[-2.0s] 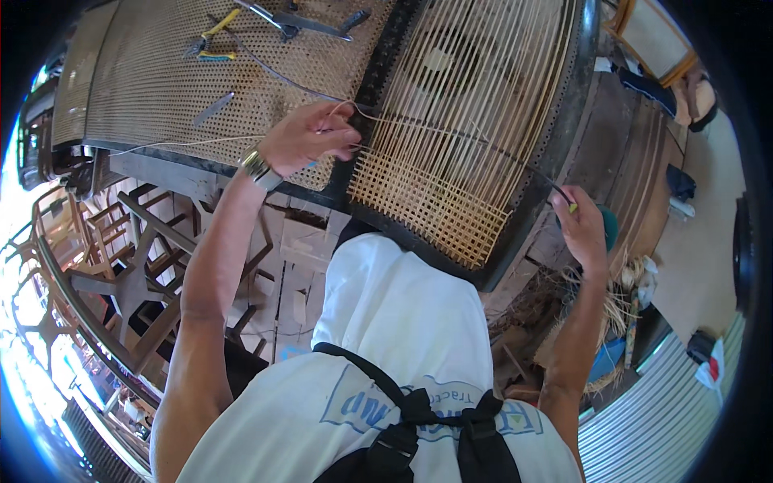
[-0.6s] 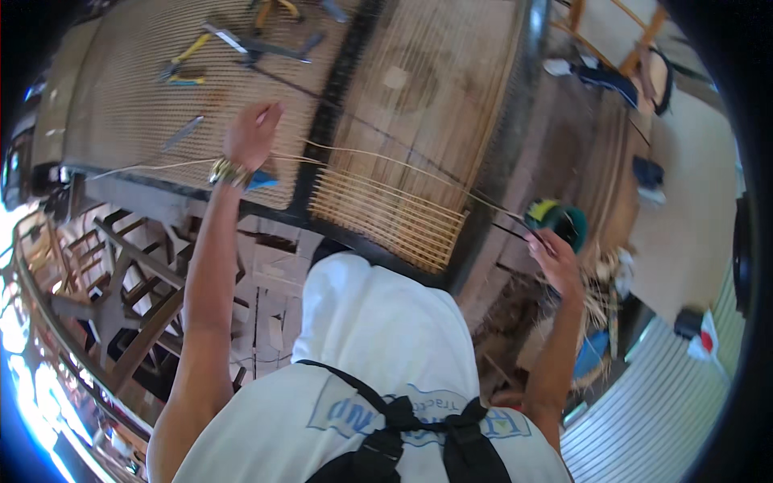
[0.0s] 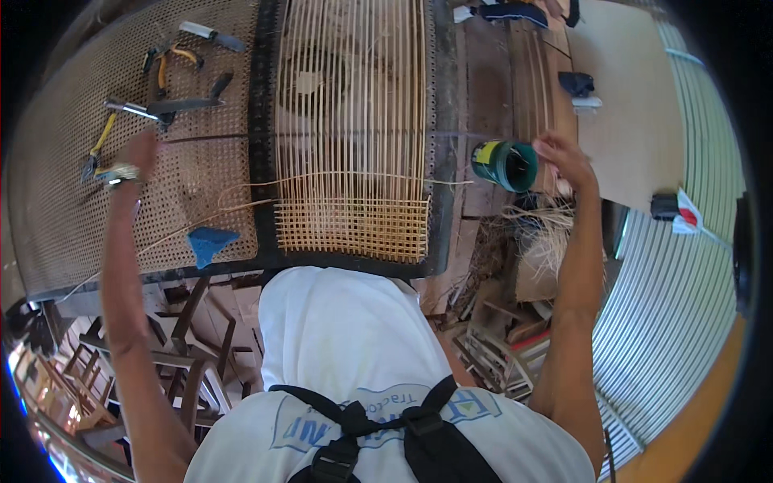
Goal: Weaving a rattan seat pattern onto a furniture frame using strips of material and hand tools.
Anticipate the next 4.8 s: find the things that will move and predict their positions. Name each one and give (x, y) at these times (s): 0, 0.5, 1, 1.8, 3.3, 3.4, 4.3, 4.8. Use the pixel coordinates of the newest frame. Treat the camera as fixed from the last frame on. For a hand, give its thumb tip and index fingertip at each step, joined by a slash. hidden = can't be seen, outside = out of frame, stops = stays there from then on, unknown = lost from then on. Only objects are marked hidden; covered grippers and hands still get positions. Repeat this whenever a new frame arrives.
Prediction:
long dark metal weaving rod: (332, 133) (243, 105) stops
loose rattan strip: (248, 186) (248, 186) (266, 197) (273, 187) (272, 187) (271, 186) (269, 208) (269, 208)
blue sponge wedge: (210, 244) (210, 244) (210, 244) (210, 244) (210, 244) (210, 244) (210, 244) (297, 194)
left hand: (156, 138)/(149, 137) (105, 171)/(111, 159) (256, 203)/(253, 218) (255, 197)/(244, 182) (309, 188)/(309, 181) (304, 192)/(309, 184) (209, 270)/(199, 263) (194, 240)/(192, 232)
right hand: (535, 144)/(537, 150) (456, 164)/(463, 150) (474, 186)/(488, 194) (548, 197)/(553, 203) (443, 194)/(459, 205) (444, 194)/(462, 206) (243, 251)/(211, 225) (326, 199)/(316, 188)

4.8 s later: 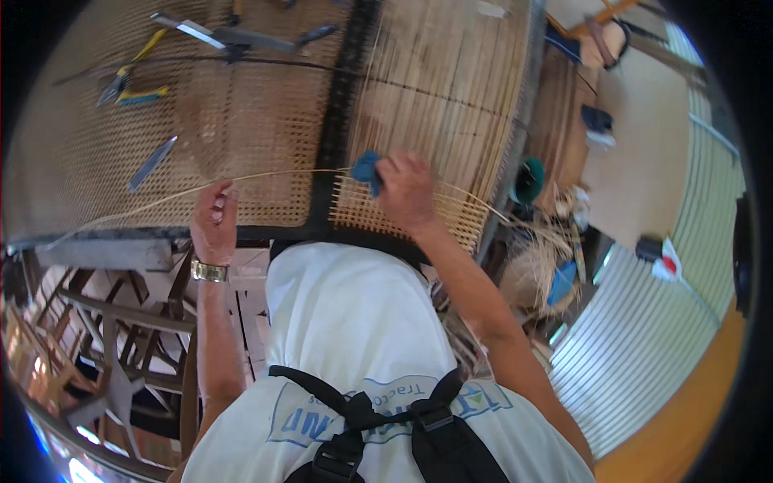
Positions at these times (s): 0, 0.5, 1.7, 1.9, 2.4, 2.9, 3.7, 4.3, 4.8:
loose rattan strip: (308, 170) (308, 170) (308, 170) (308, 170) (308, 170) (308, 171) (300, 152) (294, 148) (286, 149)
blue sponge wedge: (367, 170) (455, 176) (436, 76) (443, 101) (269, 125) stops
left hand: (232, 194)/(229, 184) (255, 183)/(253, 172) (218, 214)/(217, 204) (230, 201)/(229, 190) (293, 88)/(295, 70) (343, 183)/(343, 162) (319, 157)/(298, 157) (365, 185)/(350, 153) (370, 187)/(358, 153)
right hand: (388, 181)/(384, 168) (429, 193)/(429, 183) (424, 95)/(429, 89) (439, 113)/(453, 108) (439, 93)/(465, 84) (493, 191)/(517, 182) (486, 195)/(495, 210) (495, 195)/(505, 208) (495, 197)/(506, 208)

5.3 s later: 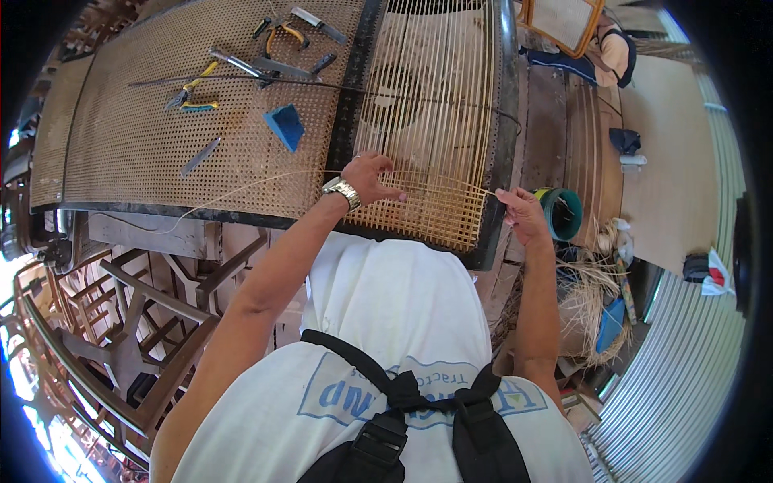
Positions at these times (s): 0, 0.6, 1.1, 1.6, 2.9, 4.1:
loose rattan strip: (324, 170) (327, 171) (330, 171) (334, 169) (346, 169) (350, 171)
left hand: (402, 200)/(388, 170) (413, 195)/(402, 168) (431, 203)/(411, 176) (430, 199)/(409, 174) (454, 212)/(439, 183) (475, 220)/(461, 187)

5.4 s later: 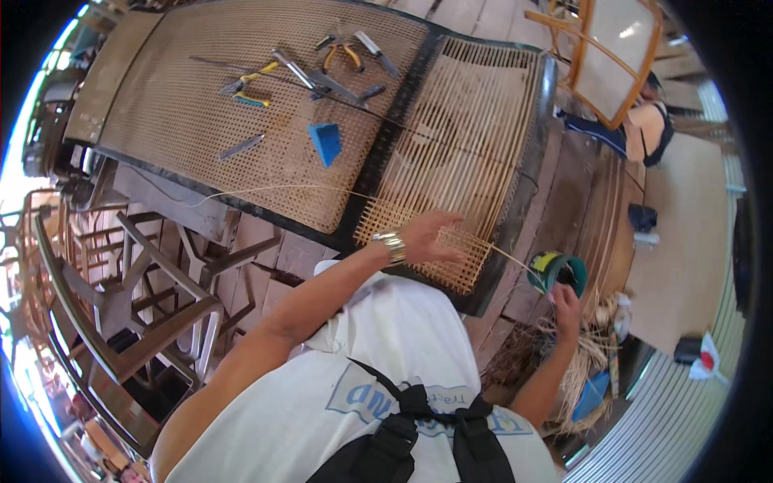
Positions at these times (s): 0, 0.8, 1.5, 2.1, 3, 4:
long dark metal weaving rod: (380, 116) (380, 116) (380, 116) (380, 116) (387, 142) (387, 152)
loose rattan strip: (350, 192) (295, 155) (295, 155) (349, 185) (363, 206) (363, 206)
blue sponge wedge: (325, 141) (325, 141) (318, 67) (312, 69) stops
broad steel knife: (337, 87) (329, 81) (485, 163) (428, 225) (583, 178) (553, 205)
left hand: (453, 255)/(452, 215) (276, 167)/(259, 151) (317, 85)/(317, 62) (366, 197)/(369, 181) (370, 131)/(376, 116) (392, 140)/(384, 137)
right hand: (559, 286)/(555, 290) (335, 84)/(347, 71) (497, 189)/(495, 184) (439, 242)/(437, 248) (584, 191)/(580, 194) (538, 214)/(545, 227)

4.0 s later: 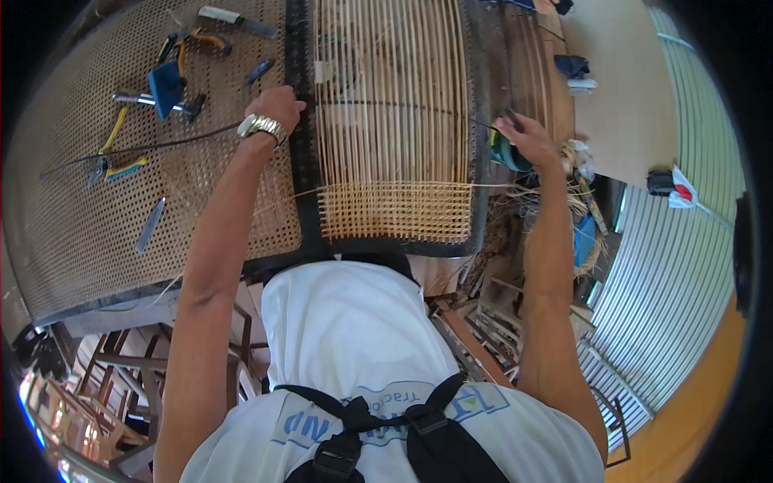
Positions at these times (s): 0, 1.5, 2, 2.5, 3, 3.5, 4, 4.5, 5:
long dark metal weaving rod: (290, 109) (265, 195) stops
broad steel knife: (511, 111) (359, 175) (382, 89) (367, 177) (392, 134) (418, 92) (398, 155) (387, 180) (373, 153)
left hand: (300, 107)/(288, 107) (284, 193)/(286, 187) (287, 196)/(287, 189) stops
right hand: (497, 124)/(506, 133) (389, 158)/(388, 157) (406, 117)/(406, 118) (399, 157)/(401, 157) (427, 154)/(429, 156) (442, 124)/(442, 127) (426, 143)/(426, 147) (409, 157)/(412, 157) (407, 134)/(408, 134)

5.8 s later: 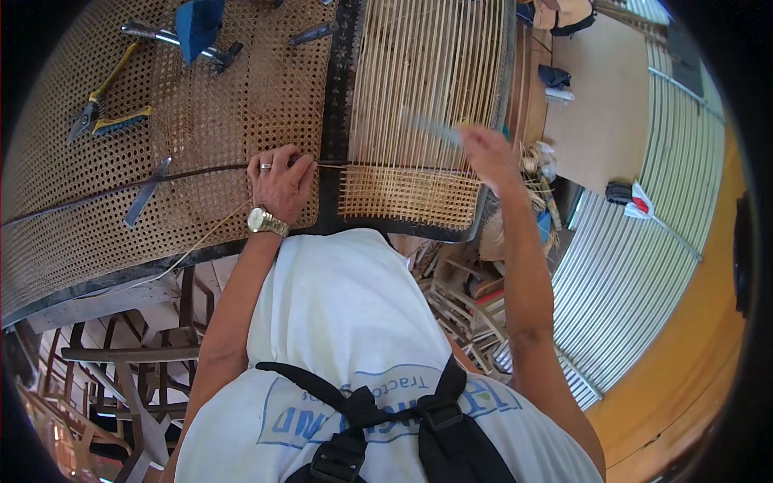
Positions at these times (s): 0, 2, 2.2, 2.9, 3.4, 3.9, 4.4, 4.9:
long dark metal weaving rod: (248, 165) (274, 165) (275, 164) (274, 165) (276, 163) (273, 165) (253, 165) (249, 166)
broad steel knife: (435, 128) (527, 132) (522, 174) (509, 123) (504, 151) (484, 176) (478, 114) (444, 141)
right hand: (454, 143)/(449, 146) (528, 174)/(525, 165) (539, 174)/(534, 167) (517, 154)/(513, 150) (527, 168)/(522, 161) (504, 171)/(498, 171) (476, 151)/(471, 146) (461, 154)/(455, 150)

